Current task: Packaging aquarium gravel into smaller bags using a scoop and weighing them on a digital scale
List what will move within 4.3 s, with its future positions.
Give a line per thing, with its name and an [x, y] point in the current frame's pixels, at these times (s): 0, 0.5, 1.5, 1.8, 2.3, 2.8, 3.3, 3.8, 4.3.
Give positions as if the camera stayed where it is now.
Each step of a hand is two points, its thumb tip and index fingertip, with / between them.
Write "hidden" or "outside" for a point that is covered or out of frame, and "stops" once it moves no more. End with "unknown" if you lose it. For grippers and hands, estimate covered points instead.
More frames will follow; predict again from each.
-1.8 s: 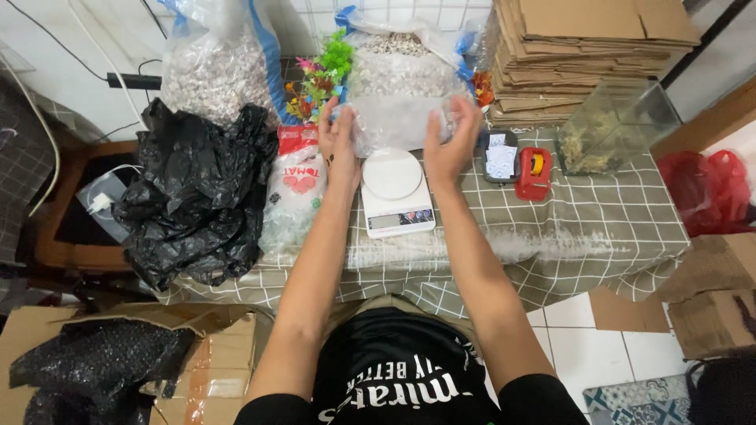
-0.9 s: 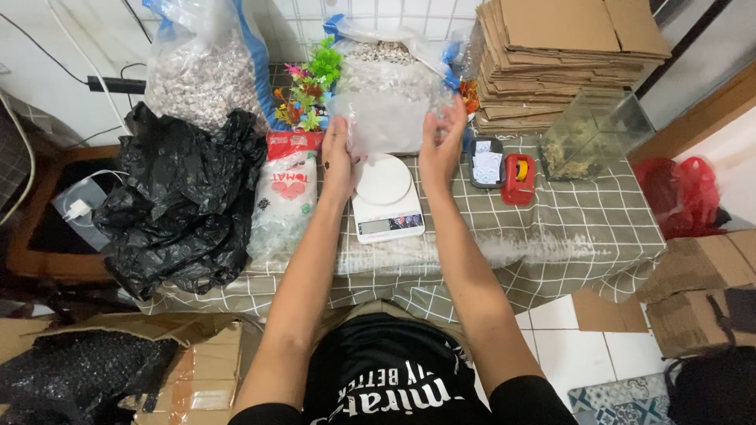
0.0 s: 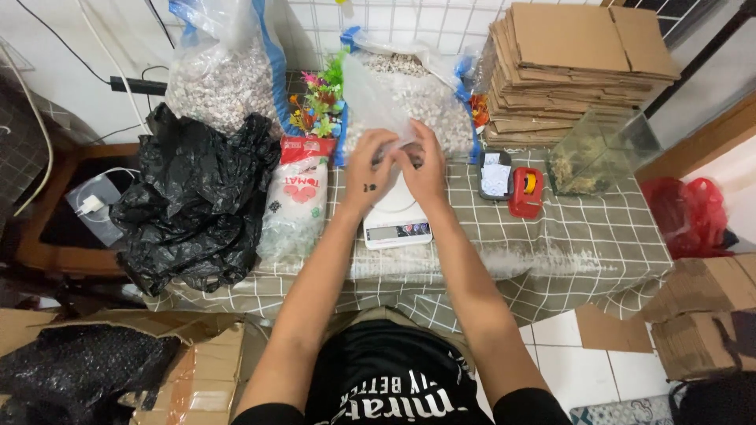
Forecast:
small clear plastic bag: [376, 106] [381, 107] [381, 115] [376, 121] [396, 137] [400, 130] [390, 123] [401, 136] [388, 149]
left hand: [396, 148]/[400, 138] [396, 145]/[402, 138] [374, 134]/[382, 131] [361, 134]/[358, 121] [379, 138]/[383, 126] [392, 145]/[389, 122] [372, 142]/[363, 124] [392, 154]/[390, 126] [374, 139]/[373, 123]
right hand: [392, 148]/[412, 119] [402, 139]/[414, 144] [393, 154]/[401, 139] [389, 152]/[391, 146] [403, 151]/[407, 139] [415, 136]/[414, 139] [384, 157]/[400, 135] [415, 136]/[418, 131] [394, 147]/[401, 134]

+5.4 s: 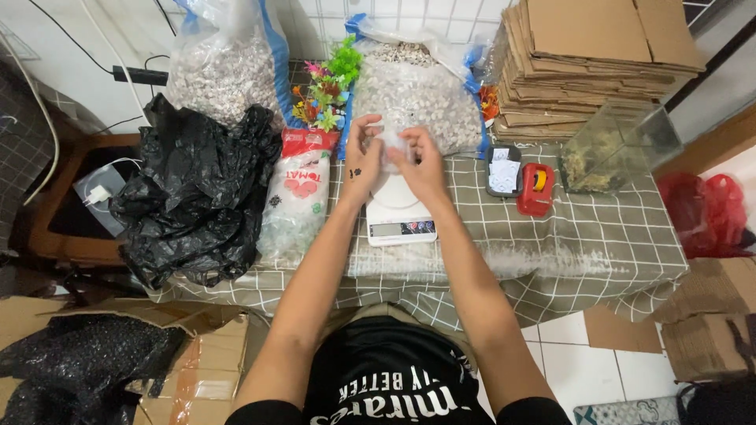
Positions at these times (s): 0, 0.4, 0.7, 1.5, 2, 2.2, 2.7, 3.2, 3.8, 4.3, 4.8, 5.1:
small clear plastic bag: [393, 146] [401, 149] [395, 131] [313, 33] [297, 6] outside outside outside outside [336, 17] [391, 157] [392, 164]
pale pink plastic scoop: hidden hidden hidden outside outside outside outside outside outside outside [410, 131] [417, 139]
left hand: [378, 142]/[379, 117] [407, 161]/[407, 126] [383, 131]/[379, 114] [303, 34]/[309, 32] [286, 24]/[297, 9] [280, 19]/outside outside outside outside outside [400, 122]/[407, 119] [402, 130]/[404, 122]
right hand: [388, 151]/[403, 133] [412, 142]/[418, 131] [404, 128]/[414, 111] outside outside outside outside outside outside outside [418, 116]/[419, 100] [431, 122]/[450, 100]

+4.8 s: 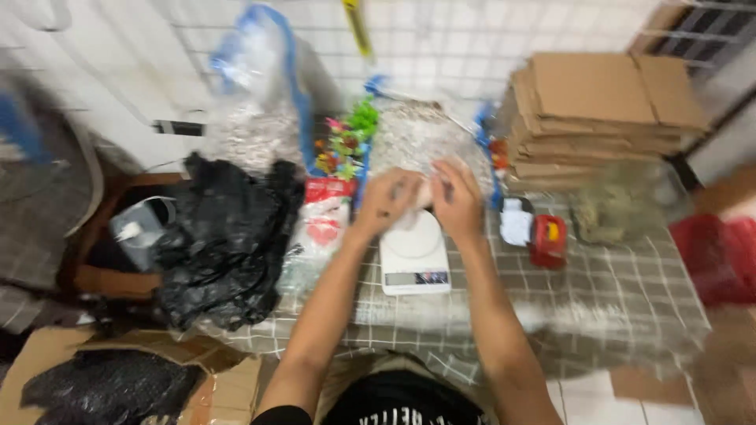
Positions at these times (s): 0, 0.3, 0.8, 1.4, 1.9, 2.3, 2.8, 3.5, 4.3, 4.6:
small clear plastic bag: [406, 213] [406, 218] [397, 213] [402, 206] [410, 195] [422, 206] [415, 203] [419, 196] [391, 166] [405, 130]
pale pink plastic scoop: [424, 190] [431, 197] [423, 207] [434, 167] [440, 182] [447, 179] [431, 183] [432, 179] [456, 153] [444, 117]
left hand: [415, 181]/[422, 178] [416, 188]/[419, 181] [387, 178]/[399, 178] [388, 195]/[382, 177] [411, 188]/[397, 186] [416, 206]/[413, 209] [399, 200]/[419, 203] [407, 202]/[414, 201] [379, 177]/[379, 174] [384, 122]/[383, 127]
right hand: [432, 176]/[433, 163] [444, 182]/[461, 164] [430, 192]/[439, 198] [437, 189]/[447, 184] [428, 195]/[443, 200] [441, 192]/[447, 215] [416, 200]/[437, 211] [429, 204]/[440, 208] [447, 176]/[455, 175] [450, 136]/[460, 133]

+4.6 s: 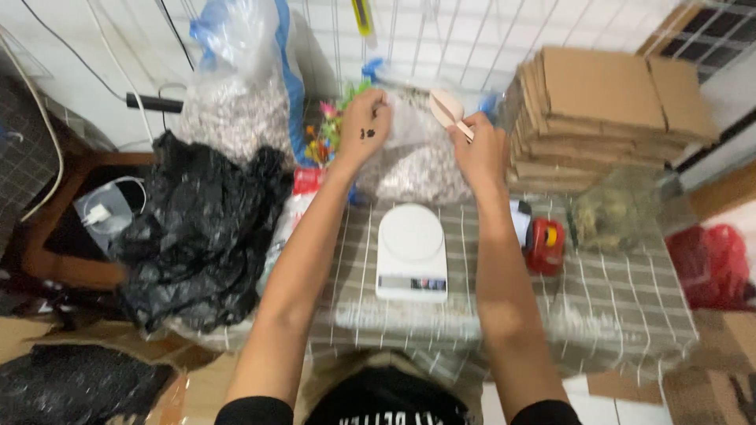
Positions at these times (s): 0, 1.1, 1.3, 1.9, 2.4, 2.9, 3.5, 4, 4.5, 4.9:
small clear plastic bag: [404, 122] [376, 92] [375, 96] [381, 99] [392, 106] [389, 94] [388, 103] [387, 105] [390, 93] [397, 93]
pale pink plastic scoop: [446, 110] [431, 95] [433, 98] [452, 88] [417, 87] [405, 73] [447, 103] [434, 98] [437, 90] [443, 83]
left hand: [382, 111]/[380, 117] [373, 85]/[370, 82] [377, 86]/[367, 87] [378, 88]/[374, 88] [407, 107]/[396, 90] [399, 101]/[379, 85] [377, 95]/[380, 96] [381, 104]/[384, 92] [387, 91]/[384, 74] [387, 90]/[396, 77]
right hand: [452, 130]/[463, 127] [441, 97]/[447, 104] [442, 98]/[445, 106] [476, 87]/[479, 93] [427, 88]/[436, 94] [410, 77]/[427, 74] [452, 95]/[463, 102] [441, 103]/[445, 111] [448, 95]/[452, 104] [459, 81]/[469, 93]

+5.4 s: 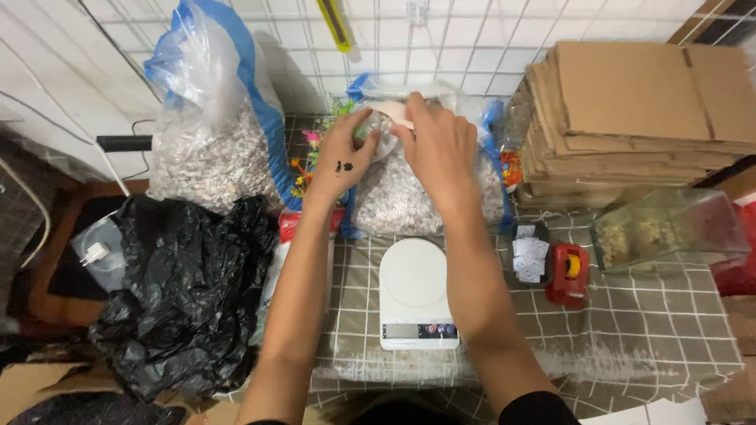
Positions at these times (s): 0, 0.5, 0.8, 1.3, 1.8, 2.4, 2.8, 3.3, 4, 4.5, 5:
pale pink plastic scoop: [392, 112] [451, 126] [432, 112] [415, 115] [451, 111] [386, 109] [442, 110] [452, 116] [425, 112] [435, 111] [399, 119]
left hand: [373, 127]/[371, 108] [370, 127]/[365, 106] [373, 130]/[368, 109] [367, 135]/[371, 107] [367, 135]/[370, 109] [368, 134]/[368, 101] [369, 136]/[369, 103] [394, 145]/[383, 109] [392, 141]/[389, 121] [396, 137]/[387, 105] [394, 135]/[378, 88]
right hand: [393, 128]/[410, 120] [461, 122]/[473, 127] [435, 116]/[442, 122] [417, 118]/[426, 126] [472, 104]/[482, 117] [388, 128]/[401, 125] [449, 120]/[460, 119] [458, 120]/[463, 126] [442, 114]/[439, 119] [463, 106]/[457, 113] [409, 123]/[414, 132]

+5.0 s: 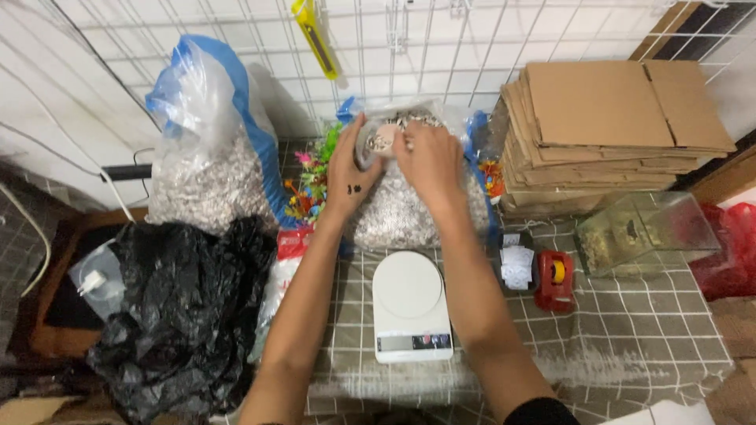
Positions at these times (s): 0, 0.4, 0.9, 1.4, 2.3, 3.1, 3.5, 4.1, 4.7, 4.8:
small clear plastic bag: [373, 145] [373, 144] [373, 145] [372, 146] [374, 143] [373, 149] [386, 153] [371, 158] [353, 157] [355, 155]
pale pink plastic scoop: [385, 138] [388, 130] [417, 124] [421, 140] [416, 134] [391, 128] [405, 126] [409, 110] [413, 132] [409, 135]
left hand: [381, 153]/[364, 111] [382, 159]/[366, 111] [382, 160]/[371, 119] [379, 160]/[374, 124] [377, 157]/[375, 148] [359, 133]/[369, 119] [372, 135]/[380, 121] [377, 147]/[370, 121] [346, 135]/[354, 129] [346, 135]/[353, 128]
right hand: [394, 141]/[400, 149] [389, 136]/[396, 136] [416, 128]/[427, 132] [429, 143]/[426, 145] [432, 138]/[434, 146] [415, 112]/[417, 110] [427, 102]/[419, 121] [429, 97]/[424, 106] [435, 121]/[430, 128] [423, 131]/[419, 135]

